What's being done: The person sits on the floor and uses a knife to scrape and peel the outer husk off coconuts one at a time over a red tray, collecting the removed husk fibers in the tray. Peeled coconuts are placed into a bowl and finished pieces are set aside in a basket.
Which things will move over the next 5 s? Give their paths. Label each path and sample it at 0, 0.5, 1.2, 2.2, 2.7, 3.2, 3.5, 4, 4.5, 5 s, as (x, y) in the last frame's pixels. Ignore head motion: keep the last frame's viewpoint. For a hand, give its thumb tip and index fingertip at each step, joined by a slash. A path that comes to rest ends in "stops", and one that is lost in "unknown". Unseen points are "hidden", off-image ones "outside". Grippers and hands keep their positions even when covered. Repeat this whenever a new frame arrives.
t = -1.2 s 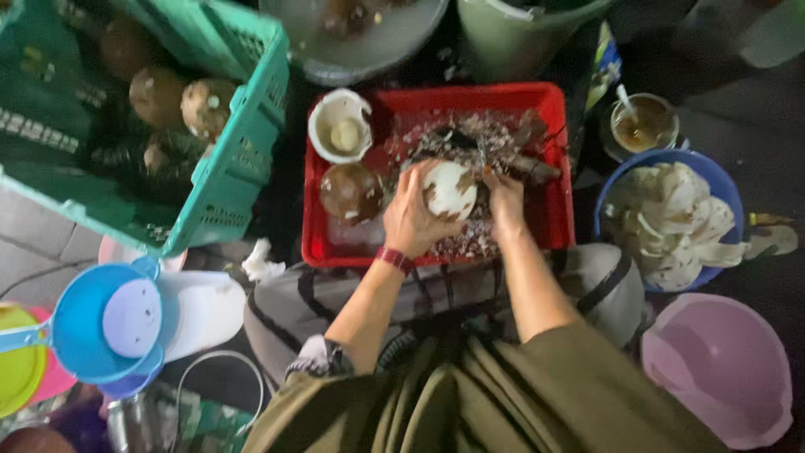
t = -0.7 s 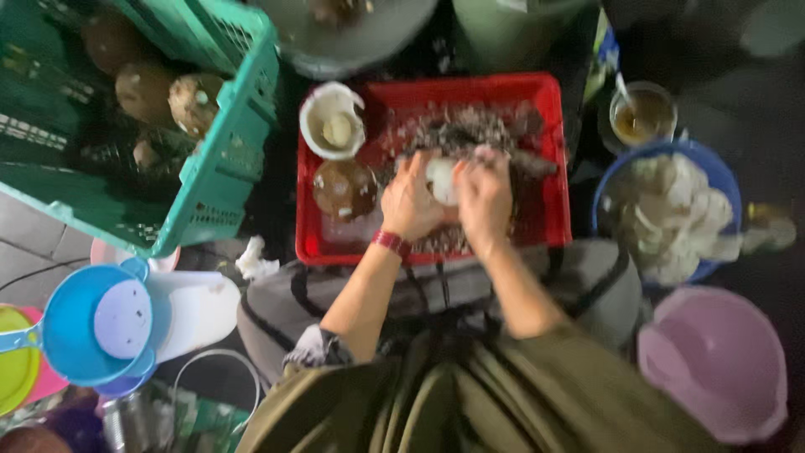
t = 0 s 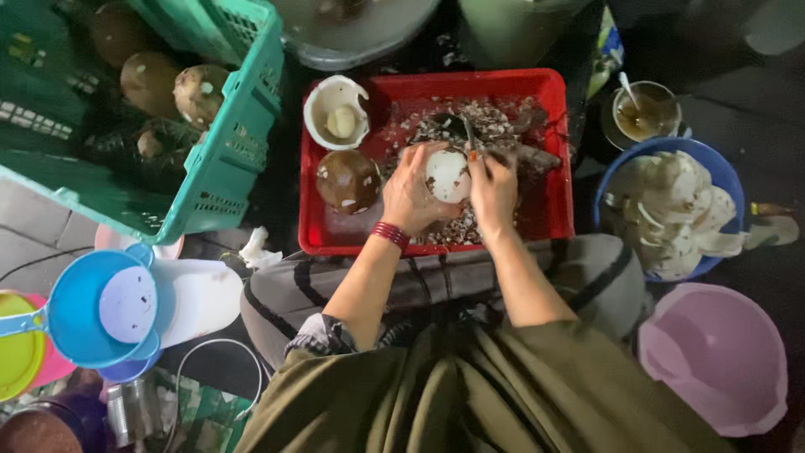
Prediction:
partly peeled white coconut: (447, 176) (443, 162) (443, 172) (443, 163) (432, 167) (444, 156) (444, 150) (436, 146) (441, 144) (449, 136)
small metal peeling knife: (472, 137) (480, 130) (435, 153) (472, 145) (436, 153) (468, 122) (467, 126) (468, 110) (464, 104) (469, 99)
left hand: (459, 208)/(445, 144) (457, 198)/(430, 141) (466, 190)/(449, 134) (448, 195)/(448, 127) (453, 179)/(427, 125) (450, 185)/(433, 127) (450, 183)/(437, 124) (440, 179)/(442, 122) (450, 175)/(433, 118) (451, 164)/(442, 105)
right hand: (470, 157)/(466, 158) (473, 149)/(465, 147) (461, 162)/(462, 154) (470, 142)/(459, 149) (457, 153)/(456, 147) (460, 140)/(459, 144) (460, 136)/(457, 136) (472, 126)/(459, 132) (460, 125)/(455, 122) (473, 118)/(458, 121)

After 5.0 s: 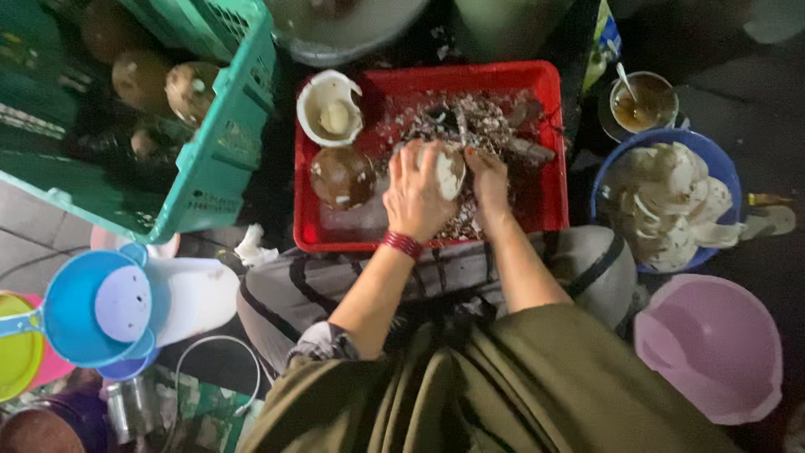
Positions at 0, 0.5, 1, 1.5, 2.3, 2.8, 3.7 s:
partly peeled white coconut: (443, 171) (438, 165) (441, 173) (441, 176) (439, 176) (449, 165) (468, 145)
small metal peeling knife: (463, 131) (443, 146) (460, 133) (455, 135) (435, 141) (495, 147) (503, 109)
left hand: (445, 197)/(436, 142) (452, 187)/(443, 143) (451, 207)/(440, 151) (455, 202)/(442, 148) (458, 195)/(438, 140) (454, 194)/(436, 138) (482, 181)/(459, 115)
right hand: (466, 150)/(452, 151) (448, 167)/(447, 152) (457, 157)/(452, 161) (465, 156)/(453, 157) (460, 151)/(462, 144) (477, 145)/(478, 157) (494, 124)/(488, 125)

